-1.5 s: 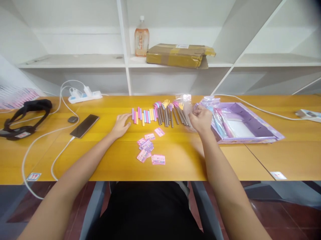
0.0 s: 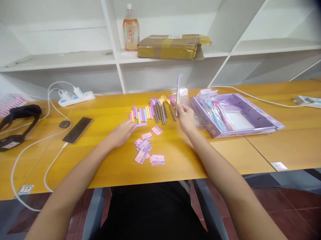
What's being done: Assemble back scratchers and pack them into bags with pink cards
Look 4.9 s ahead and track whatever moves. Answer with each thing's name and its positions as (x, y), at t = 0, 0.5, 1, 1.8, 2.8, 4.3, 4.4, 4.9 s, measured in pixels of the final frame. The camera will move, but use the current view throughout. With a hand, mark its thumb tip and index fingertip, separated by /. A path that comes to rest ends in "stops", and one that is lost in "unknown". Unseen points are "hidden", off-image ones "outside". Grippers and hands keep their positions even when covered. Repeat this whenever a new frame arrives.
purple handle grip: (141, 125) (143, 130) (143, 131) (147, 135) (145, 135) (142, 137) (140, 136) (131, 138)
telescopic rod with purple claw: (178, 93) (174, 121) (174, 124) (174, 126) (161, 128) (157, 128) (155, 126) (147, 133)
left hand: (137, 127)/(138, 129) (142, 134)/(142, 135) (142, 134)/(143, 135) (145, 138)/(143, 141) (145, 137)/(144, 141) (148, 139)/(148, 141) (146, 135)/(145, 140) (138, 139)/(135, 144)
right hand: (176, 104)/(174, 111) (164, 115)/(162, 125) (161, 122)/(158, 127) (159, 124)/(155, 130) (170, 113)/(158, 125) (172, 116)/(155, 127) (172, 117)/(156, 117) (153, 132)/(153, 134)

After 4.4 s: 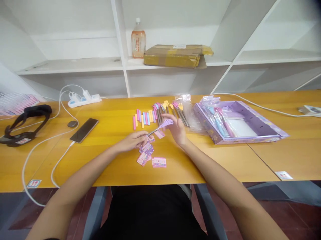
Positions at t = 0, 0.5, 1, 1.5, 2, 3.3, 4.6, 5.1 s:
purple handle grip: (144, 137) (136, 137) (103, 152) (103, 153) (105, 158) (137, 144) (92, 144) (95, 154)
telescopic rod with purple claw: (159, 129) (151, 135) (166, 143) (167, 146) (174, 152) (156, 142) (159, 143) (164, 148)
left hand: (149, 137)/(149, 142) (142, 140)/(138, 145) (106, 154)/(108, 155) (103, 156)/(112, 149) (99, 159)/(114, 153) (138, 147)/(136, 147) (93, 143)/(96, 144) (94, 158)/(96, 154)
right hand: (175, 121)/(159, 120) (156, 135)/(156, 137) (225, 137)/(219, 135) (231, 142)/(223, 139) (246, 145)/(236, 142) (172, 142)/(165, 141) (221, 139)/(217, 140) (228, 145)/(224, 142)

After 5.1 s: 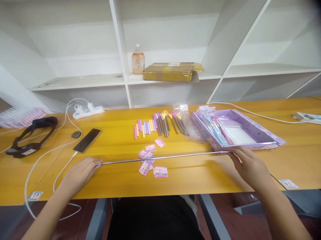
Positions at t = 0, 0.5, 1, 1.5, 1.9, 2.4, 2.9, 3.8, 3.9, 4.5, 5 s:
purple handle grip: (98, 164) (101, 167) (139, 171) (145, 172) (114, 162) (103, 169) (106, 163) (142, 143) (142, 140) (135, 137) (138, 140)
telescopic rod with purple claw: (165, 157) (168, 156) (151, 169) (155, 172) (163, 158) (168, 162) (172, 152) (155, 135) (154, 130) (140, 124) (143, 126)
clear plastic bag: hidden hidden hidden hidden hidden hidden hidden hidden hidden (186, 119) (186, 102)
left hand: (98, 168)/(99, 164) (99, 170)/(104, 164) (134, 174)/(144, 169) (135, 177)/(151, 169) (104, 166)/(122, 159) (93, 171)/(108, 167) (107, 165)/(108, 161) (145, 142)/(144, 148) (146, 140)/(145, 146) (137, 138)/(135, 135) (139, 141)/(139, 138)
right hand: (227, 153)/(224, 150) (234, 146)/(231, 144) (163, 173)/(155, 170) (162, 172)/(158, 170) (212, 158)/(204, 156) (236, 156)/(233, 156) (243, 144)/(244, 140) (161, 140)/(165, 123) (160, 134)/(163, 117) (187, 127)/(195, 125) (186, 117)/(187, 116)

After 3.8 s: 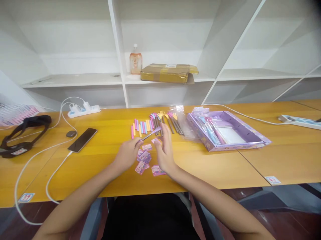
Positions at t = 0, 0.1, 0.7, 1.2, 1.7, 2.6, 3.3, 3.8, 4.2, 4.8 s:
purple handle grip: (139, 142) (138, 139) (132, 136) (134, 140) (140, 144) (151, 145) (149, 146) (145, 143) (142, 146) (136, 141)
telescopic rod with purple claw: (151, 134) (151, 129) (137, 123) (140, 125) (143, 131) (140, 138) (138, 141) (126, 132) (126, 131) (126, 125)
clear plastic bag: hidden hidden (182, 119) (182, 102) (138, 126) (116, 126) (122, 126) (112, 126) (121, 128) (128, 130)
left hand: (141, 141)/(140, 146) (143, 139)/(141, 145) (134, 137)/(131, 134) (136, 140)/(136, 137) (145, 148)/(145, 150) (127, 132)/(126, 134) (137, 139)/(138, 140) (120, 128)/(123, 131) (130, 134)/(133, 137) (140, 144)/(141, 144)
right hand: (157, 139)/(161, 122) (157, 133)/(159, 117) (183, 127)/(190, 125) (181, 117)/(182, 116) (150, 138)/(148, 140) (149, 144)/(145, 147) (147, 147)/(142, 138) (149, 148)/(143, 142) (147, 156)/(145, 146) (146, 162)/(143, 149)

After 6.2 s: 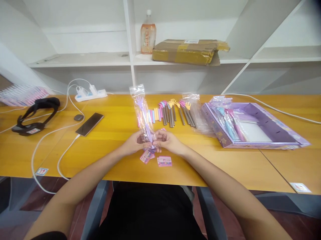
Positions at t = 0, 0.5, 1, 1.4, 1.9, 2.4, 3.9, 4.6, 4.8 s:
purple handle grip: (149, 133) (147, 181) (140, 194) stops
telescopic rod with purple claw: (142, 111) (140, 151) (144, 166) (144, 166) (143, 166) (147, 166) stops
clear plastic bag: (143, 115) (143, 164) (144, 172) (144, 173) (143, 172) (145, 172) stops
pink card: hidden (164, 133) (163, 132) (163, 132) (163, 130) (154, 133) (154, 132) (153, 133) (153, 135)
left hand: (151, 145)/(153, 137) (141, 127)/(139, 126) (151, 141)/(150, 136) (150, 138)/(149, 137) (144, 130)/(143, 132) (146, 133)/(148, 132) (150, 136)/(152, 135) (152, 141)/(152, 134) (152, 141)/(152, 135)
right hand: (153, 144)/(155, 139) (163, 186)/(161, 180) (161, 135)/(164, 131) (162, 135)/(164, 129) (161, 131)/(164, 130) (154, 135)/(155, 134) (159, 134)/(157, 132) (157, 134)/(156, 132) (156, 138)/(154, 135)

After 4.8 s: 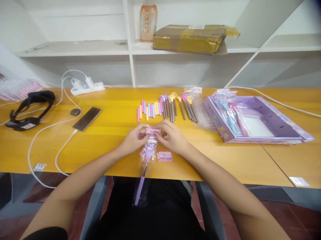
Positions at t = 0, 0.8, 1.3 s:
pink card: (152, 131) (153, 138) (152, 138)
right hand: (156, 133)/(153, 130) (161, 126)/(157, 134) (155, 134)/(152, 131)

